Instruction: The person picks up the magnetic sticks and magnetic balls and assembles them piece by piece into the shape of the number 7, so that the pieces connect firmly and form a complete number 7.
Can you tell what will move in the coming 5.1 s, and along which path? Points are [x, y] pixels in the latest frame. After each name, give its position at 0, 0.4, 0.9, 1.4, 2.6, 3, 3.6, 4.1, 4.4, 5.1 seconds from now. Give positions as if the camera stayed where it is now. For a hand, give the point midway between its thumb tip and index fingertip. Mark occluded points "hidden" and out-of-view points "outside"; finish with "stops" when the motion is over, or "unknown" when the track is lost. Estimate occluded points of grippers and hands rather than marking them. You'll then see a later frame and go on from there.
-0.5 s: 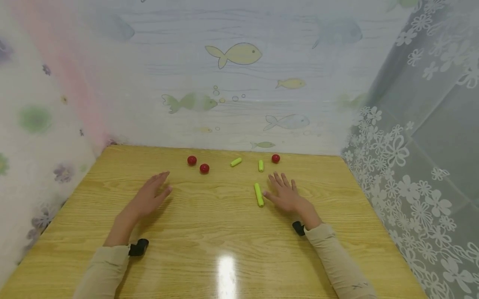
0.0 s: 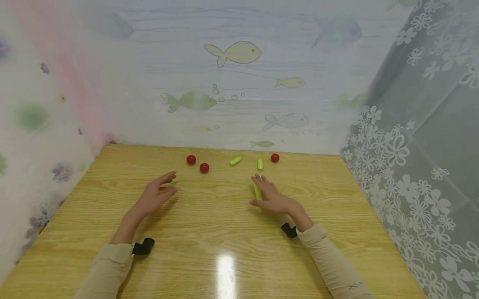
left hand: [175, 179] [181, 178] [187, 176] [192, 174] [198, 169] [200, 169] [203, 168] stops
right hand: [249, 188] [239, 188] [235, 178] [237, 171] [238, 160] [236, 159] [234, 164] [234, 165] [236, 163] [238, 156]

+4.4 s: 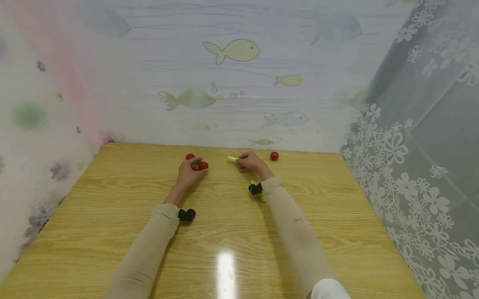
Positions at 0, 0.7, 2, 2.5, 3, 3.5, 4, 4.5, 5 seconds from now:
short yellow-green magnetic stick: [234, 159] [237, 152] [225, 165] [223, 168] stops
right hand: [235, 160] [237, 153] [226, 165] [223, 168] stops

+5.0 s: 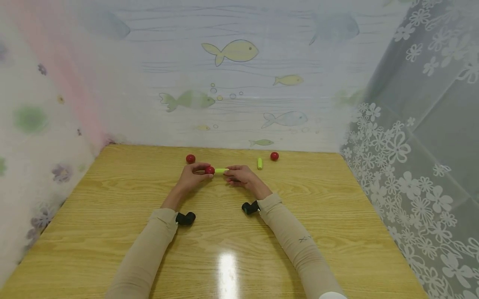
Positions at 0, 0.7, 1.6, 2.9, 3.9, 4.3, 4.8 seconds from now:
right hand: [223, 170] [223, 171] [223, 169] [234, 161] [264, 147] [272, 149] [274, 152]

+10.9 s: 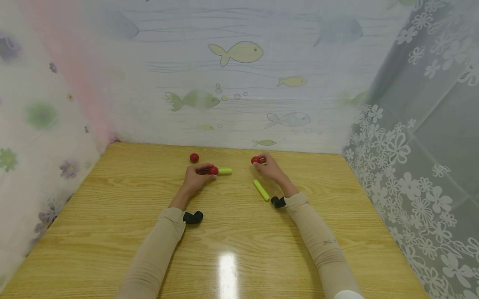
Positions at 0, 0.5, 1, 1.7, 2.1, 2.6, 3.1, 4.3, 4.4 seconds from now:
red magnetic ball: [255, 161] [247, 165] [242, 168] [238, 172] stops
right hand: [253, 161] [245, 164] [240, 168] [235, 173] stops

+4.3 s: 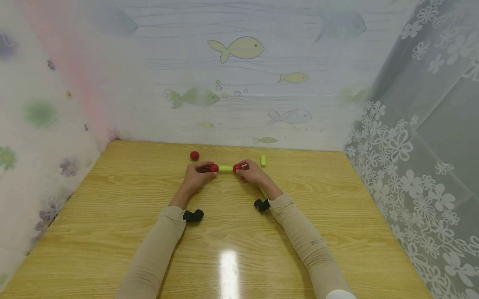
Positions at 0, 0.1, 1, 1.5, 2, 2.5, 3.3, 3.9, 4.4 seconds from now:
right hand: [234, 168] [234, 168] [235, 167] [240, 163] [247, 158] [255, 166] [257, 181] stops

